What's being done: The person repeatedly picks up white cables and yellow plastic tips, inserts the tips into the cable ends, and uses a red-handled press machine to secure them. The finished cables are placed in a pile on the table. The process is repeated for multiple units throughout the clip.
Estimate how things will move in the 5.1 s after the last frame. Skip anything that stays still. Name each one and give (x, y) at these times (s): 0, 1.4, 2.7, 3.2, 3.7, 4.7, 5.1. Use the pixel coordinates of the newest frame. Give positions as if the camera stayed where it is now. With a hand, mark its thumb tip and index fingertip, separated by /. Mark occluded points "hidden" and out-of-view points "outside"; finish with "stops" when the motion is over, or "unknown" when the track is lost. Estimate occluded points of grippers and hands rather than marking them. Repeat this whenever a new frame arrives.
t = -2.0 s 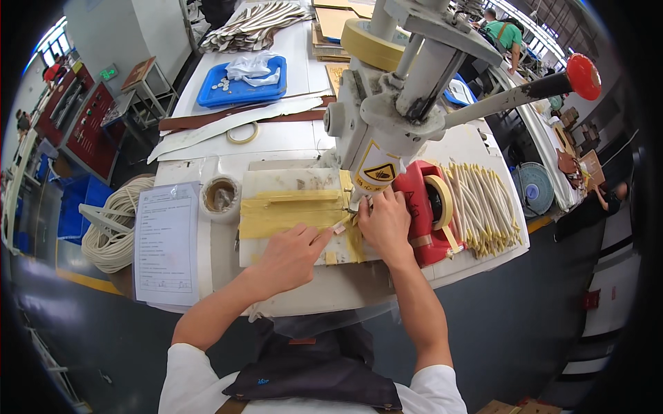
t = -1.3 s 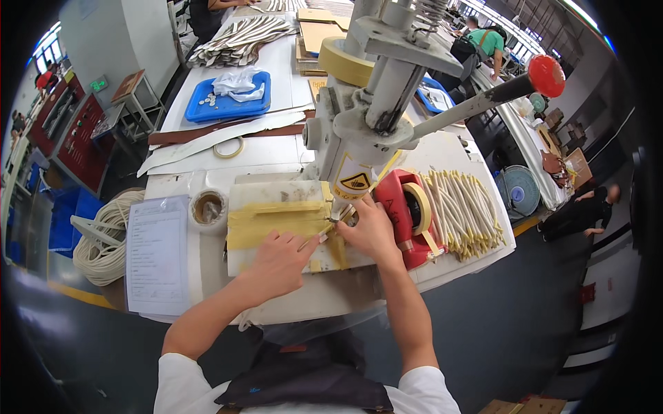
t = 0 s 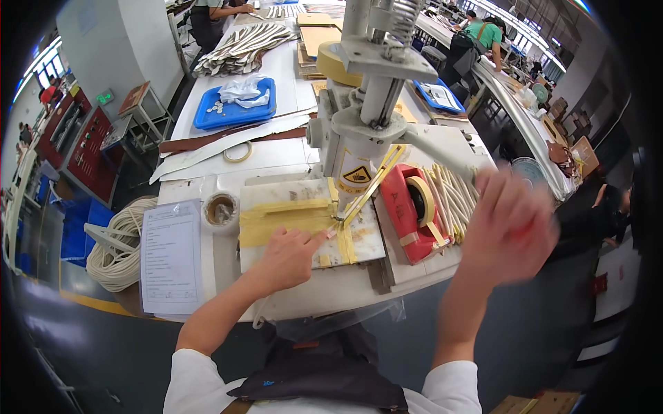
press lever with red knob: (471, 174) (467, 84) stops
long white cord: (319, 235) (282, 242) (274, 247) (302, 316) (262, 261) (268, 255) (267, 255)
short white cord piece with yellow tips: (370, 188) (363, 193) (464, 239) hidden hidden hidden hidden
left hand: (305, 256)/(326, 233) (283, 252)/(282, 235) (277, 259)/(274, 247) (297, 323)/(295, 314) (209, 268)/(208, 262) (231, 262)/(232, 253) (231, 261)/(231, 255)
right hand: (550, 221)/(515, 226) (347, 222)/(343, 215) (454, 237)/(459, 234) (319, 321)/(315, 312) (330, 263)/(334, 256) (331, 251)/(331, 244) (331, 250)/(331, 244)

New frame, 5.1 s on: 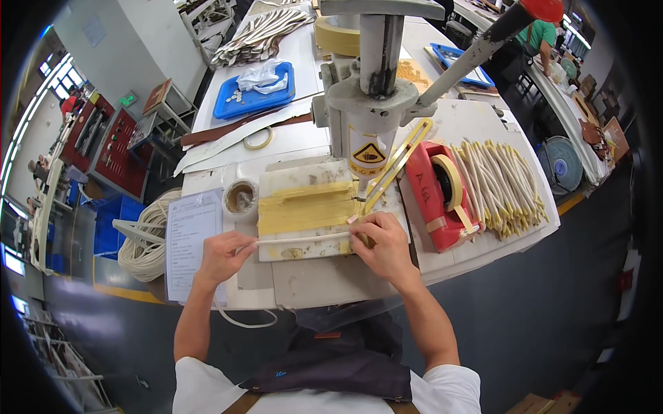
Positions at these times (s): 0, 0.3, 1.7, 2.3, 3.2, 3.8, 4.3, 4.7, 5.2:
long white cord: (290, 240) (293, 238) (290, 238) (290, 238) (290, 239) (292, 238) (313, 263) (351, 280) (351, 269)
strip of yellow masking tape: hidden hidden hidden hidden hidden hidden (457, 214) (469, 209) (454, 221)
left hand: (254, 247)/(254, 241) (254, 247)/(253, 242) (252, 247)/(250, 242) (255, 247)/(254, 241) (257, 245)/(256, 240) (254, 245)/(253, 242) (284, 289)/(288, 288) (323, 307)/(328, 308) (329, 289)/(331, 293)
right hand: (356, 236)/(357, 229) (355, 237)/(355, 231) (351, 237)/(352, 230) (357, 236)/(357, 228) (359, 237)/(359, 226) (355, 237)/(354, 224) (465, 218)/(465, 226) (473, 213)/(472, 229) (463, 235)/(462, 244)

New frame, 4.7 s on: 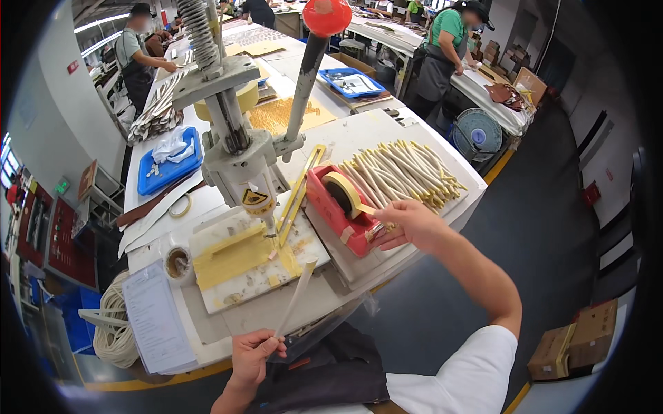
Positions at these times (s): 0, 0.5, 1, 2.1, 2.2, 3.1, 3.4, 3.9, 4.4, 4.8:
long white cord: (290, 307) (288, 299) (316, 283) (315, 306) (316, 308) (339, 322) (346, 331) (334, 323) (331, 322) (321, 329)
strip of yellow masking tape: (371, 211) (366, 227) (340, 313) (311, 312) (311, 314) (335, 330) (343, 338) (334, 329) (325, 327) (316, 337)
left hand: (274, 338)/(281, 338) (275, 322)/(280, 324) (295, 307)/(299, 304) (305, 318)/(303, 304) (310, 320)/(308, 311) (333, 341)/(332, 336) (337, 344)/(348, 359) (319, 334)/(313, 321) (321, 333)/(323, 332) (309, 336)/(318, 348)
right hand: (375, 213)/(381, 227) (378, 235)/(382, 243) (345, 313)/(354, 309) (315, 315)/(326, 314) (315, 316)/(324, 310) (335, 318)/(334, 317) (340, 329)/(327, 290) (344, 332)/(332, 316) (329, 326)/(326, 321) (322, 335)/(314, 329)

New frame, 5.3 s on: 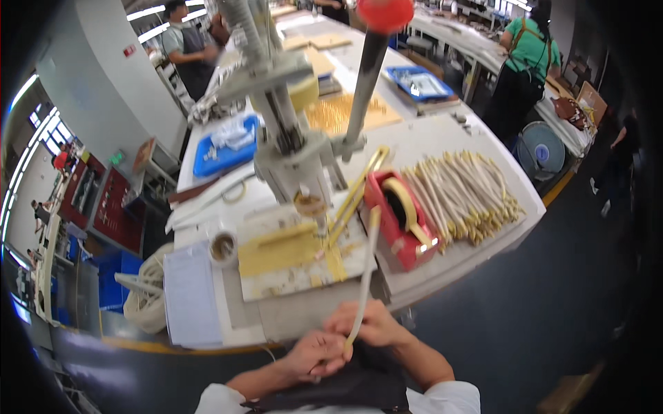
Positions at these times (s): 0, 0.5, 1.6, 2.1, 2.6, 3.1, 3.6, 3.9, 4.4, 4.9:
long white cord: (353, 333) (344, 317) (342, 324) (343, 322) (343, 322) (343, 322) (341, 323) (338, 323) (321, 318) (315, 304)
strip of yellow masking tape: (349, 343) (338, 325) (338, 328) (338, 328) (338, 327) (338, 327) (337, 329) (334, 329) (321, 319) (316, 304)
left hand: (338, 344)/(348, 358) (330, 327)/(339, 334) (330, 334)/(342, 335) (331, 335)/(342, 335) (331, 333)/(342, 334) (330, 334)/(342, 333) (331, 336)/(341, 338) (326, 336)/(336, 337) (300, 333)/(304, 321) (292, 323)/(293, 315)
right hand: (338, 329)/(329, 322) (343, 317)/(330, 317) (342, 315)/(334, 318) (348, 313)/(338, 318) (347, 313)/(337, 317) (346, 314)/(337, 318) (340, 317)/(333, 321) (339, 319)/(331, 322) (344, 297)/(334, 299) (345, 272)/(341, 261)

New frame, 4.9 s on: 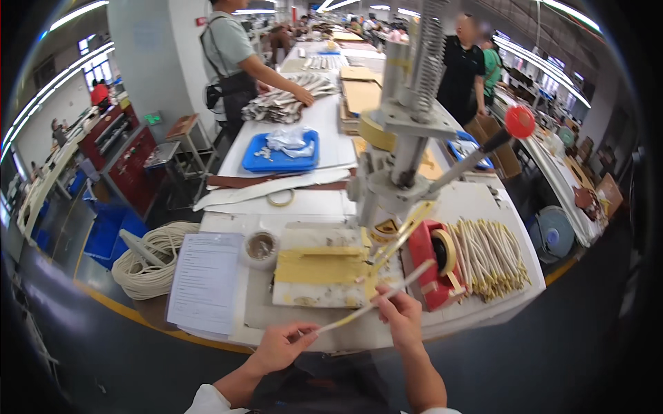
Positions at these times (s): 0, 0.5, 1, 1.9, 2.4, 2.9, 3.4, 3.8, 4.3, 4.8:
long white cord: (342, 322) (344, 296) (342, 283) (350, 280) stops
strip of yellow masking tape: (343, 322) (357, 289) (360, 276) (364, 274) stops
left hand: (315, 335)/(317, 328) (323, 310)/(324, 303) (329, 295)/(332, 287) (331, 295)/(338, 283) (329, 299)/(339, 284) (333, 303)/(342, 284) (335, 303)/(347, 280) (338, 300)/(348, 280) stops
right hand: (379, 299)/(375, 289) (381, 271)/(394, 246) (380, 253)/(389, 251) (377, 260)/(386, 251) (375, 262)/(384, 246) (381, 261)/(388, 258) (381, 262)/(388, 258) (380, 262)/(386, 256) (376, 270)/(383, 255) (390, 267)/(401, 241)

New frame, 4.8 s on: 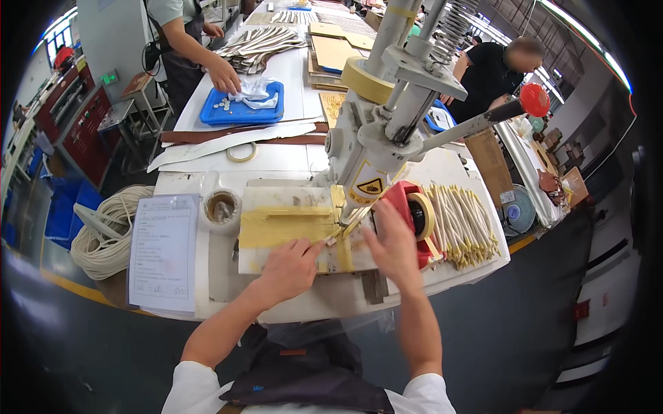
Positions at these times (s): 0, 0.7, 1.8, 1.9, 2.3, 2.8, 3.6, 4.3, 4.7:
press lever with red knob: (485, 120) (481, 172) (486, 117) stops
long white cord: (325, 240) (322, 244) (299, 245) (301, 241) (300, 243) (299, 243) (318, 307) (275, 252) (270, 256)
short white cord piece with yellow tips: hidden (357, 219) (372, 200) (370, 198) (372, 199) (496, 249) hidden hidden hidden
left hand: (312, 264)/(322, 243) (311, 267)/(320, 246) (302, 251)/(300, 239) (301, 250)/(300, 238) (303, 250)/(302, 238) (298, 253)/(298, 241) (312, 314)/(315, 306) (229, 262)/(231, 253) (222, 262)/(224, 255)
right hand: (366, 230)/(378, 202) (565, 178)/(546, 206) (358, 236)/(352, 220) (353, 235)/(347, 223) (354, 234)/(351, 227) (488, 247)/(500, 247) (345, 314)/(339, 305) (329, 257)/(332, 251) (329, 258)/(333, 254)

